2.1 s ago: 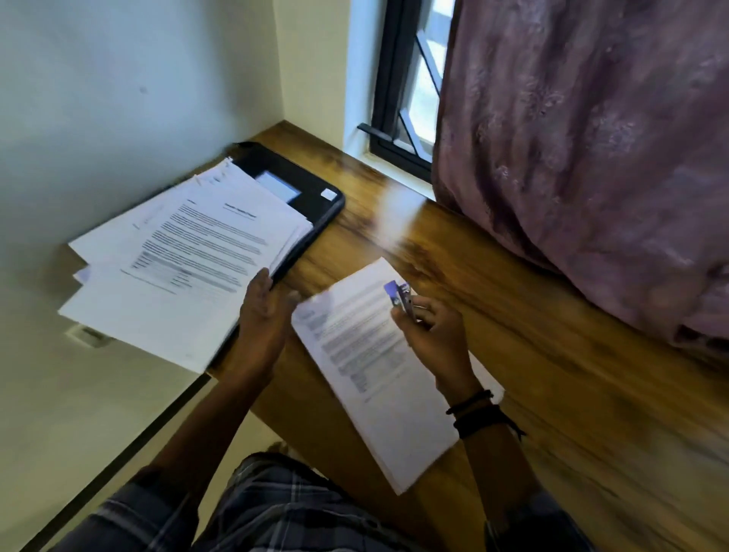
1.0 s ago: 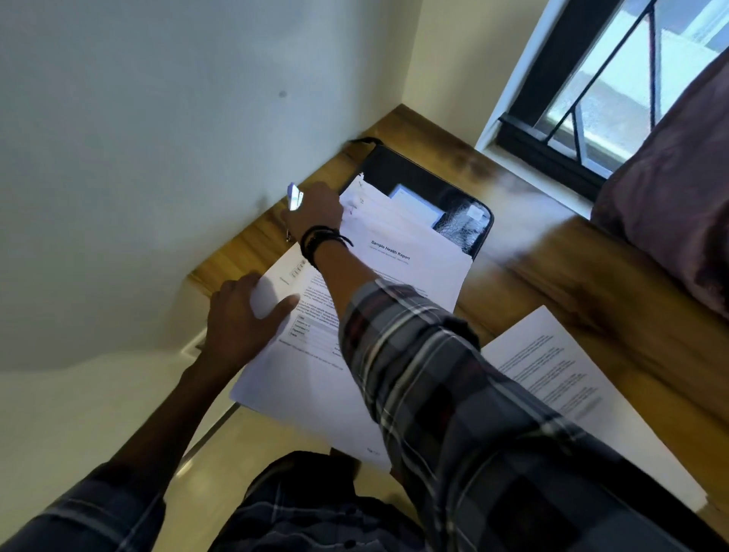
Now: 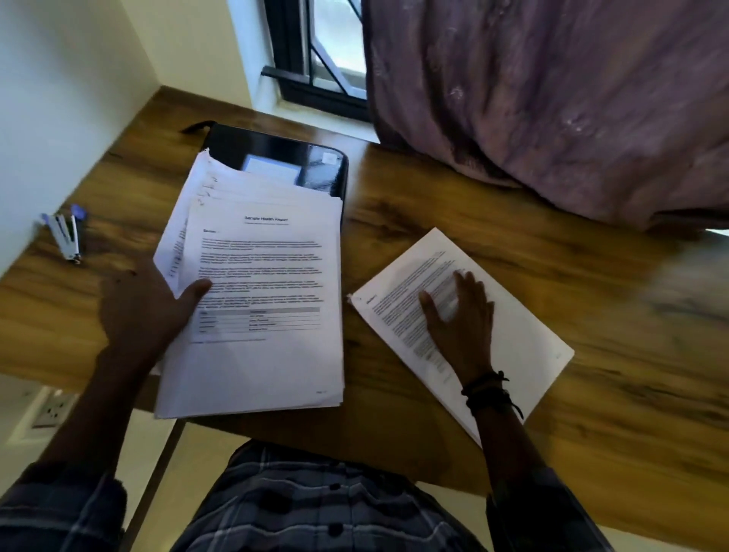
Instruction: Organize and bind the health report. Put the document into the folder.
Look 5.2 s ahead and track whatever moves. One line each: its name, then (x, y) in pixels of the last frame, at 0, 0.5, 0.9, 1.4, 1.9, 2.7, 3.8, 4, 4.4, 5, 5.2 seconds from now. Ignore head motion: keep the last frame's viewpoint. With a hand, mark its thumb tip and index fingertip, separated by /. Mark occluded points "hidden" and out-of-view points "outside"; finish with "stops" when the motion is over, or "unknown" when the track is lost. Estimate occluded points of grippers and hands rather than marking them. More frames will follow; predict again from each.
black zippered folder: (279, 173) (279, 173) (279, 173) (279, 173) (279, 173) (279, 173) (268, 245) (266, 244) (371, 280) (453, 305) (461, 310)
thick stack of printed papers: (256, 290) (310, 318) (467, 348) (510, 361) outside (684, 332) (640, 371) stops
stapled health report: (260, 298) (320, 320) (474, 350) (520, 370) outside (689, 333) (643, 371) stops
left hand: (219, 279)/(169, 278) (265, 312)/(250, 298) (428, 363)/(414, 343) (461, 325)/(454, 319) (662, 321)/(636, 286) (613, 325)/(598, 303) (236, 264)/(171, 249) (220, 275)/(153, 271) (321, 333)/(299, 306) (364, 394)/(356, 344) (363, 414)/(358, 357)
right hand: (421, 297)/(457, 273) (366, 336)/(369, 321) (508, 329)/(508, 315) (533, 341)/(529, 321) (722, 355)/outside (686, 386)/(697, 362) (346, 303)/(368, 279) (312, 294)/(334, 288) (430, 331)/(443, 336) (387, 429)/(393, 411) (382, 418)/(383, 426)

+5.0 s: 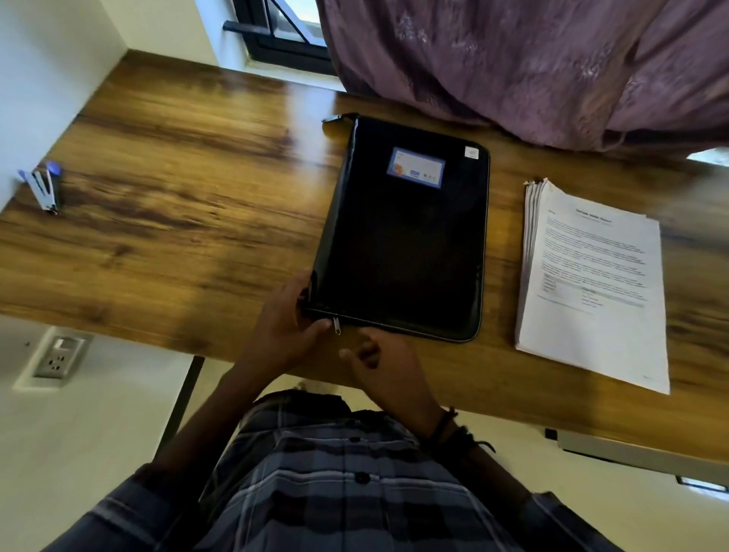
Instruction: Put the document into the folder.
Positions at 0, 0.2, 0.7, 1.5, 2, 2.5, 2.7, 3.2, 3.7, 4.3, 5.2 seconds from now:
black zippered folder: (404, 228) (409, 229) (382, 230) (354, 243) (351, 252) (347, 262) (317, 257) (289, 254) (290, 257) (293, 251) (257, 273)
stapled health report: (597, 282) (597, 282) (597, 282) (597, 282) (597, 282) (597, 282) (597, 282) (597, 282) (597, 282) (612, 288) (396, 221)
left hand: (325, 318)/(316, 273) (326, 338)/(318, 285) (272, 303)/(270, 268) (341, 356)/(377, 301) unknown
right hand: (344, 344)/(353, 333) (341, 336)/(342, 344) (383, 354)/(383, 371) (451, 280)/(444, 280) unknown

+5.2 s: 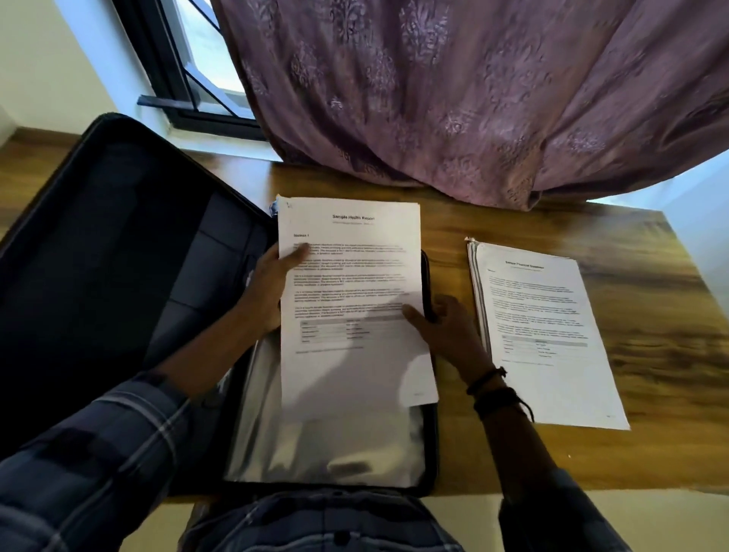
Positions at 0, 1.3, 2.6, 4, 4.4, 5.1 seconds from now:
stapled health report: (353, 305) (307, 227) (318, 213) (342, 279) (337, 294) (315, 354)
clear plastic sleeve: (325, 421) (325, 421) (317, 410) (313, 413) stops
left hand: (310, 252)/(314, 243) (302, 302)/(306, 292) (317, 294)/(314, 292) (303, 281)/(305, 274) (300, 281)/(302, 270) (298, 280)/(297, 269)
right hand: (402, 307)/(414, 309) (338, 237)/(337, 230) (340, 220)/(344, 208) (382, 280)/(380, 260) (382, 267)/(388, 246) (319, 241)/(333, 267)

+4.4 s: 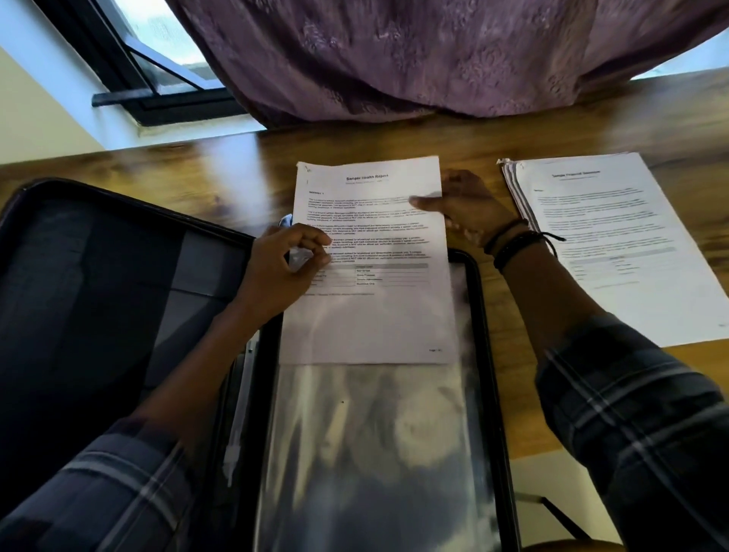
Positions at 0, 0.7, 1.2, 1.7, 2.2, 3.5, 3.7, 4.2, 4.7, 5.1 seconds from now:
black zippered folder: (256, 381) (256, 381) (256, 381) (256, 381) (256, 381) (256, 381) (256, 381) (256, 381) (335, 334) (327, 330)
stapled health report: (369, 262) (364, 334) (369, 365) (372, 348) (390, 327) (413, 313) (426, 329) (369, 313) (231, 331) (223, 338)
clear plastic sleeve: (374, 398) (372, 394) (377, 383) (376, 342) (394, 323) (416, 308) (427, 321) (370, 317) (230, 328) (224, 331)
left hand: (324, 257)/(322, 244) (321, 257)/(317, 244) (310, 245)/(309, 232) (306, 274)/(278, 237) (333, 309)/(289, 270) (401, 275)/(355, 253) (437, 260)/(392, 269) (339, 306)/(330, 286) (151, 351)/(126, 336) (169, 356)/(135, 290)
right hand: (412, 219)/(412, 193) (332, 207)/(356, 232) (321, 219)/(351, 248) (330, 261)/(340, 212) (361, 291)/(376, 249) (463, 306)/(458, 293) (461, 304)/(427, 302) (395, 364)/(366, 352) (383, 362)/(370, 298) (384, 363)/(369, 302)

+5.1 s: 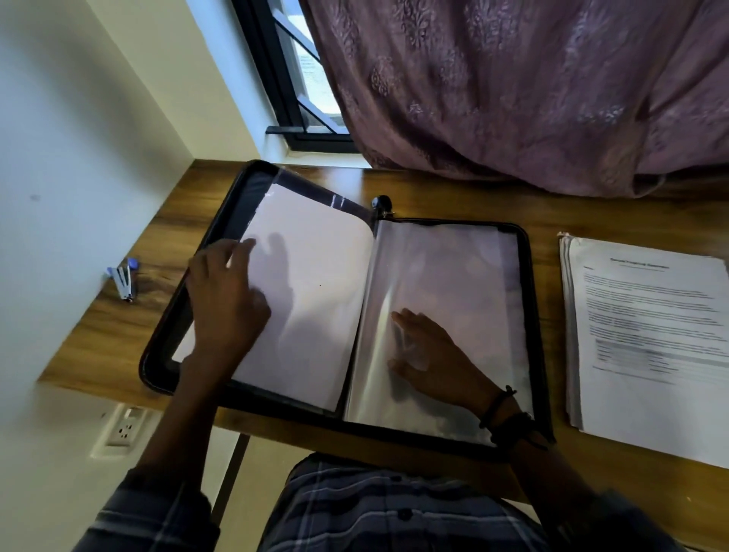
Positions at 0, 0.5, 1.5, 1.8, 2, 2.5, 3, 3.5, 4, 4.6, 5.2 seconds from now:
black zippered folder: (355, 319) (360, 317) (360, 317) (368, 315) (361, 313) (354, 316) (337, 358) stops
stapled health report: (285, 296) (292, 276) (292, 276) (325, 274) (280, 286) (276, 293) (243, 314) stops
stapled financial statement: (655, 344) (694, 333) (633, 351) (632, 353) (630, 353) (628, 352) (634, 356) (720, 317) (478, 327) (456, 294) (524, 293)
clear plastic sleeve: (287, 291) (292, 276) (292, 276) (324, 274) (280, 281) (276, 290) (244, 310) stops
left hand: (251, 295)/(248, 248) (443, 300)/(435, 264) (486, 297)/(472, 283) (443, 281)/(423, 245) (381, 266)/(358, 237) (376, 257)/(369, 250) (417, 276)/(413, 270) (447, 270)/(443, 268) (434, 290)/(444, 284) (423, 254)/(417, 247) (408, 264)/(398, 252)
right hand: (390, 361)/(395, 311) (550, 339)/(597, 326) (617, 355)/(682, 345) (623, 365)/(718, 370) (635, 362)/(677, 368) (627, 363)/(691, 363) (672, 369)/(672, 358) outside (515, 323)/(509, 309) (492, 322)/(483, 293) (520, 350)/(517, 312)

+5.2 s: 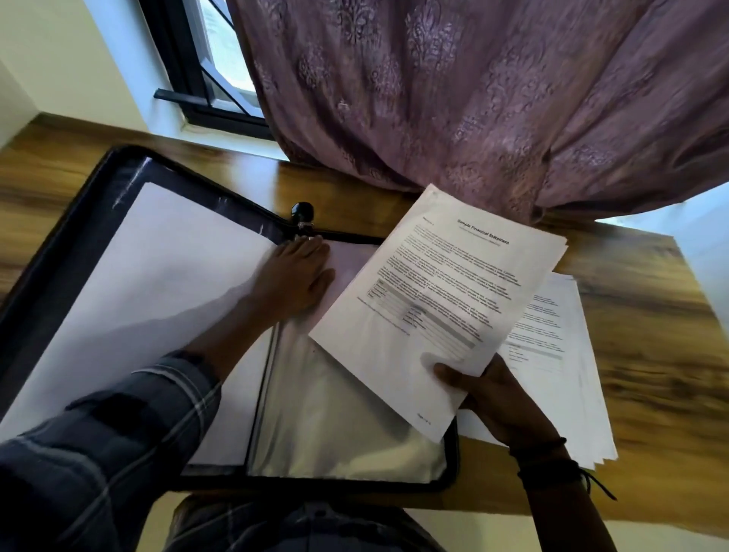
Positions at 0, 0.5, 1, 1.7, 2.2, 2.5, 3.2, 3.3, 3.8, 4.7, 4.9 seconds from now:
stapled financial statement: (439, 307) (421, 163) (350, 131) (375, 185) (369, 217) (361, 234) (350, 306) (351, 307) (330, 389) (352, 345) (352, 345)
left hand: (330, 275)/(318, 260) (300, 302)/(297, 301) (305, 285)/(306, 284) (338, 284)/(337, 264) (308, 271)/(319, 256) (317, 273)/(324, 260) (321, 271)/(324, 258) (322, 270)/(325, 259) (314, 273)/(318, 250) (320, 320)/(305, 294) (326, 327)/(309, 295)
right hand: (439, 369)/(436, 329) (378, 265)/(401, 261) (332, 226)/(340, 200) (385, 247)/(383, 222) (390, 269)/(384, 248) (389, 262)/(384, 243) (377, 231)/(396, 222) (358, 228)/(374, 212) (343, 245)/(345, 262) (375, 325)/(408, 294) (377, 335)/(398, 309)

